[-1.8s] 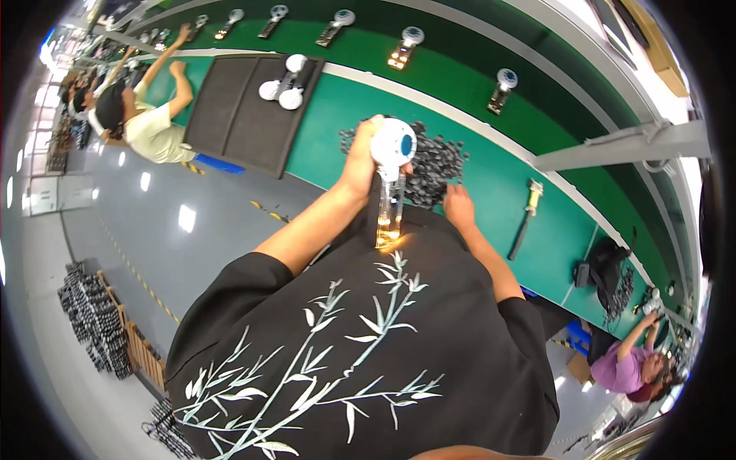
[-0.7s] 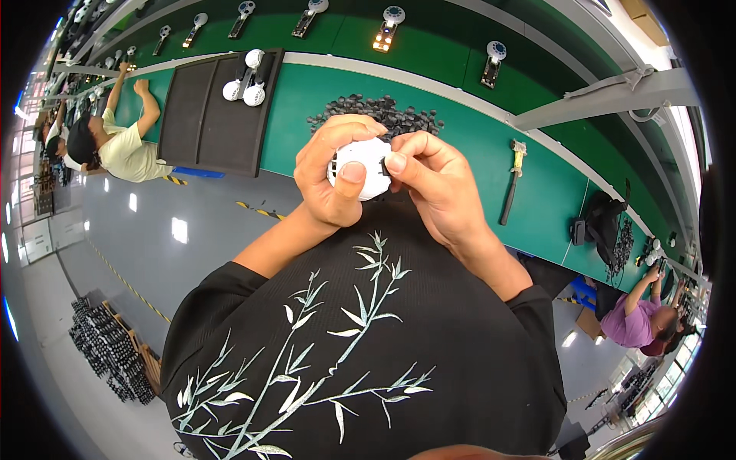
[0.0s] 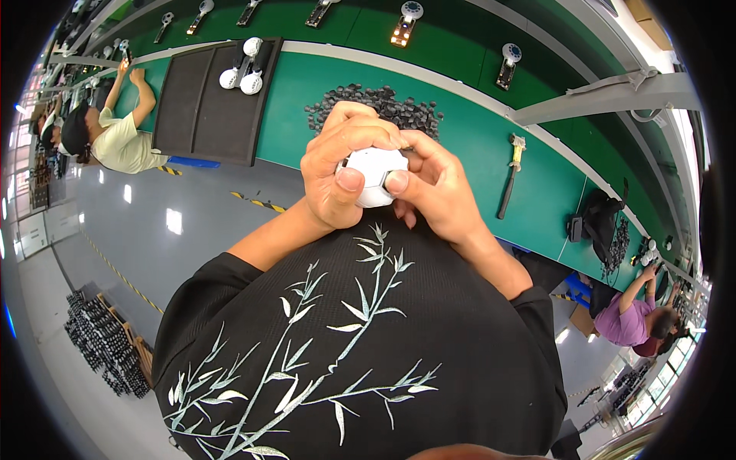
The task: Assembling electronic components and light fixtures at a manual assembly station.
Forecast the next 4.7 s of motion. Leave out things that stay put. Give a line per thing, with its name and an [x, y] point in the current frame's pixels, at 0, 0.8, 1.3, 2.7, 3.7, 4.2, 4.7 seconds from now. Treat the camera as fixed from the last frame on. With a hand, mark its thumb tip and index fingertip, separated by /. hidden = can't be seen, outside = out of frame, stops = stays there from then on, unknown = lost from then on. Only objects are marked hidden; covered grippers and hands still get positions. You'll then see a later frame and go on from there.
soccer-ball light fixture: [371, 178] [346, 105] [349, 150] [374, 154] [376, 157] [356, 151] [326, 158]
small black pentagon piece: [388, 182] [349, 64] hidden [382, 104] hidden hidden hidden
small black pentagon piece: hidden hidden [434, 142] [401, 117] hidden hidden hidden
left hand: [367, 174]/[393, 148] [306, 42]/[360, 59] [328, 86]/[350, 92] [365, 88]/[390, 85] [415, 137]/[415, 96] [343, 114]/[359, 80] [330, 108]/[349, 106]
right hand: [390, 174]/[387, 151] [430, 115]/[420, 121] [432, 146]/[439, 141] [405, 103]/[401, 98] [403, 132]/[389, 88] [399, 119]/[387, 94] [427, 160]/[430, 152]

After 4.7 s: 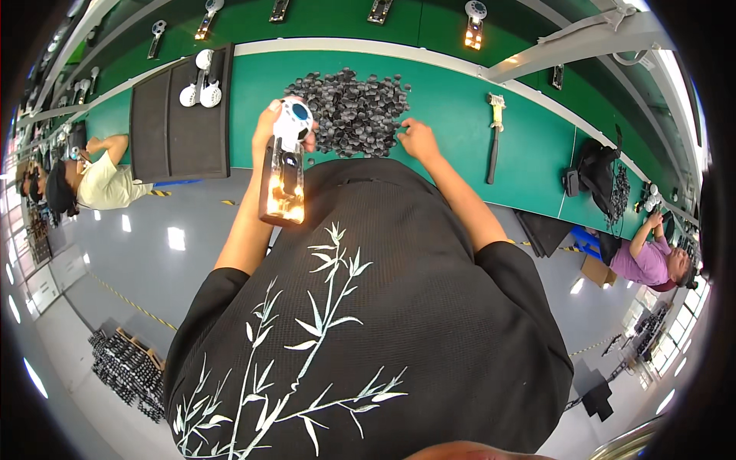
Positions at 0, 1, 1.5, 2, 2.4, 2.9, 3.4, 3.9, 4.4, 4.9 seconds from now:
soccer-ball light fixture: [286, 159] [325, 181] [342, 188] [342, 191] [336, 193] [339, 189] [346, 200] [364, 152] [448, 47] [491, 52]
small black pentagon piece: [401, 129] [364, 127] [359, 143] [355, 157] [351, 162] [352, 158] [355, 193] hidden hidden hidden
left hand: [279, 108]/[300, 100] [332, 121]/[353, 127] [344, 123]/[357, 133] [347, 124]/[356, 134] [346, 126]/[356, 125] [347, 127]/[360, 115] [363, 211]/[373, 97] [348, 158]/[363, 115] [304, 133]/[323, 124] [310, 130]/[320, 125]
right hand: [403, 134]/[405, 126] [368, 128]/[364, 121] [362, 146]/[356, 135] [360, 159]/[354, 142] [357, 159]/[352, 133] [352, 160]/[344, 146] [348, 186]/[354, 122] [385, 116]/[386, 107] [461, 57]/[445, 59] [426, 54]/[424, 54]

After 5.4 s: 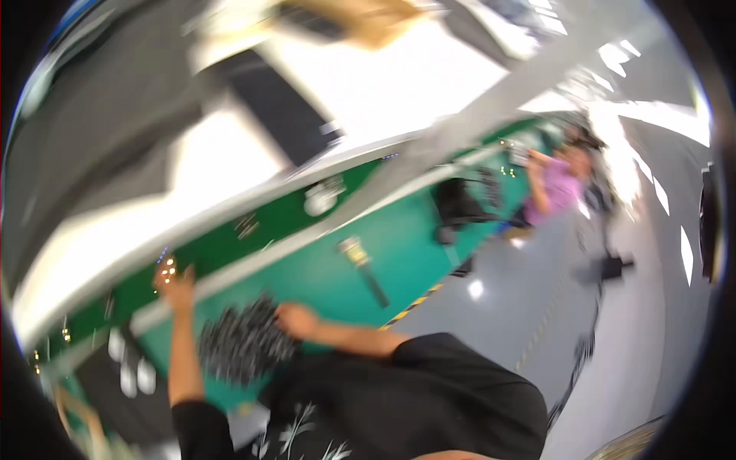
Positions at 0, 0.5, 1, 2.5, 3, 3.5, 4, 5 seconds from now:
soccer-ball light fixture: [168, 271] [181, 249] [196, 285] outside [304, 459] outside outside outside
left hand: [192, 265]/[175, 253] [184, 219]/[176, 211] [181, 285]/[172, 285] [289, 392]/[294, 375] [274, 385]/[286, 376] [268, 394]/[278, 371] [288, 400]/[287, 374] [341, 422]/[310, 387]
right hand: [283, 318]/[286, 311] [281, 328]/[282, 329] [287, 325]/[282, 322] [311, 395]/[305, 387] [313, 392]/[305, 388] [317, 390]/[312, 384] [307, 391]/[311, 388] [321, 420]/[296, 395]

